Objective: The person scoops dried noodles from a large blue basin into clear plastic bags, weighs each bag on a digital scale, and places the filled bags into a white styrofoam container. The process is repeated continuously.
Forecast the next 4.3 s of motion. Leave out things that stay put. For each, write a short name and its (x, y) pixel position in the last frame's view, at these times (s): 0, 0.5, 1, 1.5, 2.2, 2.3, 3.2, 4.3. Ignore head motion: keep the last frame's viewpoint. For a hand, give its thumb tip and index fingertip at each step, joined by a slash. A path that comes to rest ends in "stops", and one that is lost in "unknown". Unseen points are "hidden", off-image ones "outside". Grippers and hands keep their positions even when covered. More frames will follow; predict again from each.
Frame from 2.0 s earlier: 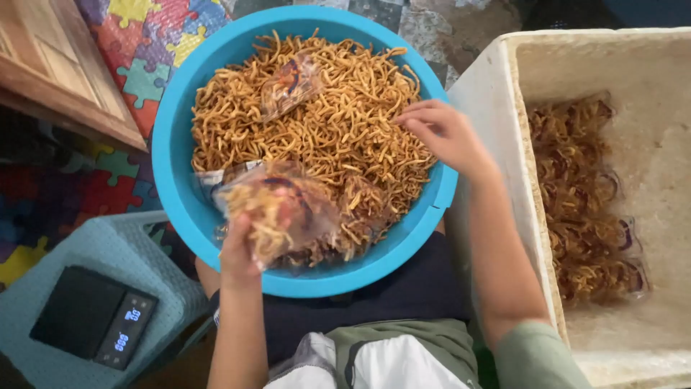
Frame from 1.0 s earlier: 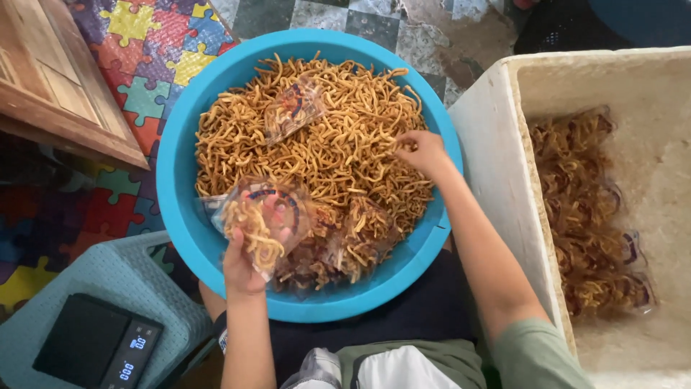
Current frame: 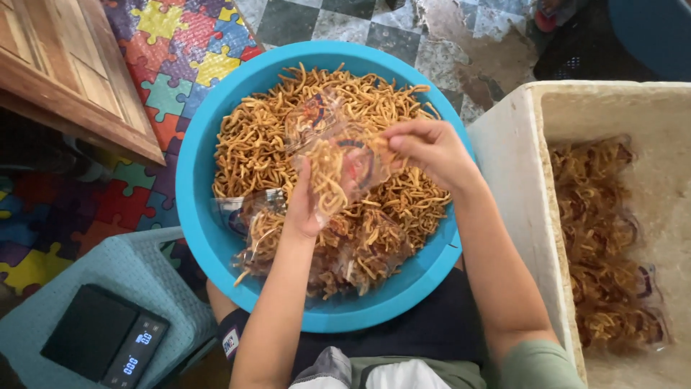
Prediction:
clear plastic bag of noodles: (343, 170) (330, 180) (288, 139) (272, 154) (316, 175) (321, 173) (321, 176) (231, 207)
left hand: (305, 157)/(338, 148) (328, 177)/(340, 151) (258, 149)/(296, 117) (236, 156)/(280, 139) (295, 175)/(312, 155) (301, 175)/(315, 151) (298, 181)/(311, 149) (200, 217)/(219, 196)
right hand: (391, 139)/(388, 127) (347, 188)/(320, 153) (329, 27)/(318, 35) (362, 167)/(358, 135) (399, 79)/(402, 115) (407, 108)/(391, 125) (383, 129)/(381, 128) (273, 129)/(272, 119)

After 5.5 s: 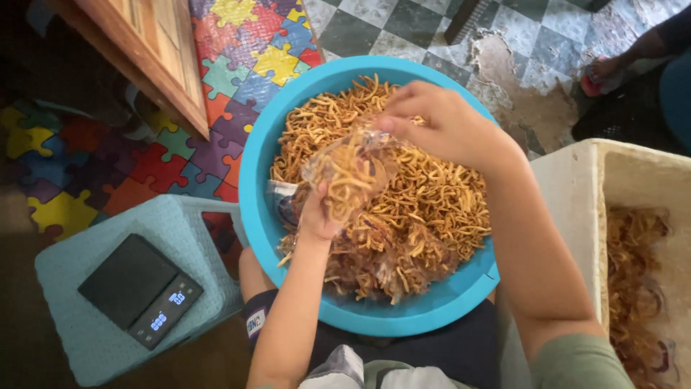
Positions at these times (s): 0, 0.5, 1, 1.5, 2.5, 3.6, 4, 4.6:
clear plastic bag of noodles: (349, 173) (293, 187) (153, 253) (125, 278) (120, 281) (396, 154) (401, 133) (427, 157)
pinch of dried noodles: hidden hidden hidden hidden hidden hidden (450, 171) (527, 112)
left hand: (327, 179)/(342, 167) (291, 193)/(305, 173) (217, 301)/(231, 292) (238, 283)/(246, 275) (241, 282)/(245, 274) (372, 146)/(395, 131) (380, 112)/(405, 96) (409, 148)/(425, 148)
right hand: (379, 125)/(369, 120) (302, 187)/(308, 182) (175, 222)/(182, 225) (141, 260)/(162, 243) (139, 269)/(151, 276) (455, 164)/(452, 148) (457, 181)/(446, 165) (531, 116)/(534, 100)

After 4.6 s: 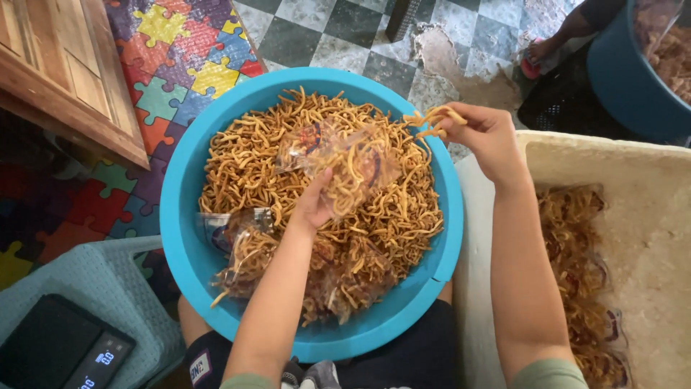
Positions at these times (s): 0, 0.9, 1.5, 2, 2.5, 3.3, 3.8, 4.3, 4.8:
clear plastic bag of noodles: (354, 171) (352, 183) (352, 192) (346, 201) (304, 208) (50, 344) (43, 344) (68, 337) (366, 232)
pinch of dried noodles: (435, 120) (378, 166) hidden hidden hidden hidden hidden hidden hidden
left hand: (335, 164)/(353, 161) (335, 183)/(349, 165) (342, 194)/(351, 165) (332, 180)/(357, 175) (282, 199)/(313, 180) (178, 327)/(171, 310) (168, 326)/(181, 320) (162, 340)/(182, 324) (165, 330)/(184, 319)
right hand: (439, 124)/(440, 107) (390, 153)/(397, 184) (384, 165)/(385, 161) (360, 183)/(371, 183) (323, 235)/(342, 223) (72, 322)/(85, 327) (113, 283)/(133, 266) (68, 325)/(79, 323) (377, 233)/(381, 241)

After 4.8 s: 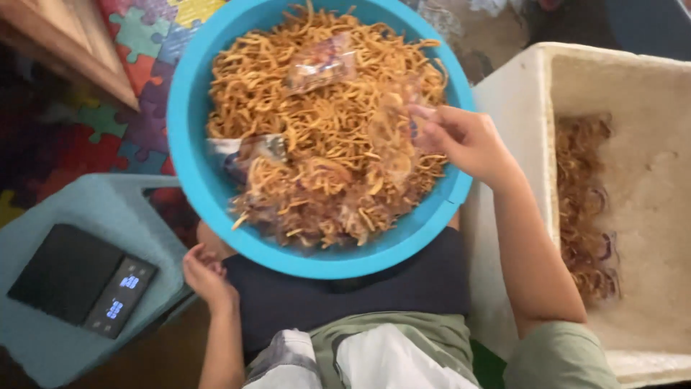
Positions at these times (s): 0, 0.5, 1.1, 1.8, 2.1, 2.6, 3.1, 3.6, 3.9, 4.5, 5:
clear plastic bag of noodles: (395, 135) (335, 162) (343, 163) stops
clear plastic bag of noodles: (322, 63) (322, 63) (316, 62) (47, 256) (63, 272) (63, 272) (119, 217) (293, 118) (271, 93) (316, 74) (322, 82)
left hand: (186, 256)/(202, 247) (192, 255)/(207, 246) (195, 247)/(209, 241) (194, 248)/(203, 245) (184, 251)/(197, 248) (196, 247)/(208, 249) (173, 266)/(195, 253) (265, 138)/(283, 135) (255, 112)/(280, 80) (284, 66)/(308, 62) (298, 69)/(321, 69)
right hand: (412, 127)/(415, 137) (359, 181)/(368, 177) (326, 67)/(326, 69) (70, 233)/(73, 239) (97, 244)/(106, 228) (109, 235)/(117, 214) (91, 206)/(117, 210) (314, 116)/(311, 108) (362, 80)/(356, 64) (357, 94)/(352, 85) (363, 56)/(358, 45)

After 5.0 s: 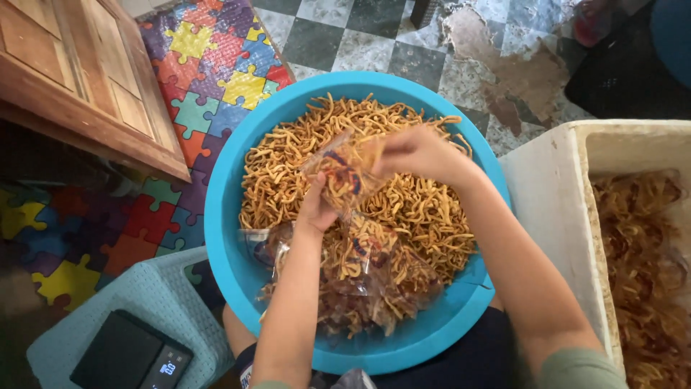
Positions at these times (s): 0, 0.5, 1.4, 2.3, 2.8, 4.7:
clear plastic bag of noodles: (343, 171) (313, 185) (118, 355) (111, 364) stops
left hand: (320, 164)/(343, 156) (290, 182)/(319, 166) (234, 341)/(233, 331) (221, 337)/(231, 348) (225, 329)/(233, 328) (267, 255)/(262, 253)
right hand: (376, 170)/(370, 160) (330, 222)/(343, 202) (140, 331)/(151, 324) (183, 266)/(191, 262) (146, 259)/(141, 255) unknown

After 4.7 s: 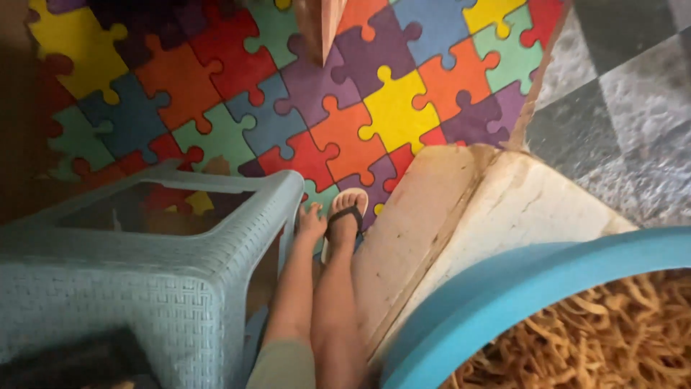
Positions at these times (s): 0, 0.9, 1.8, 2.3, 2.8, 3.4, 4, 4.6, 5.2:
left hand: (323, 216)/(319, 205) outside/(298, 332) outside outside outside outside outside outside outside

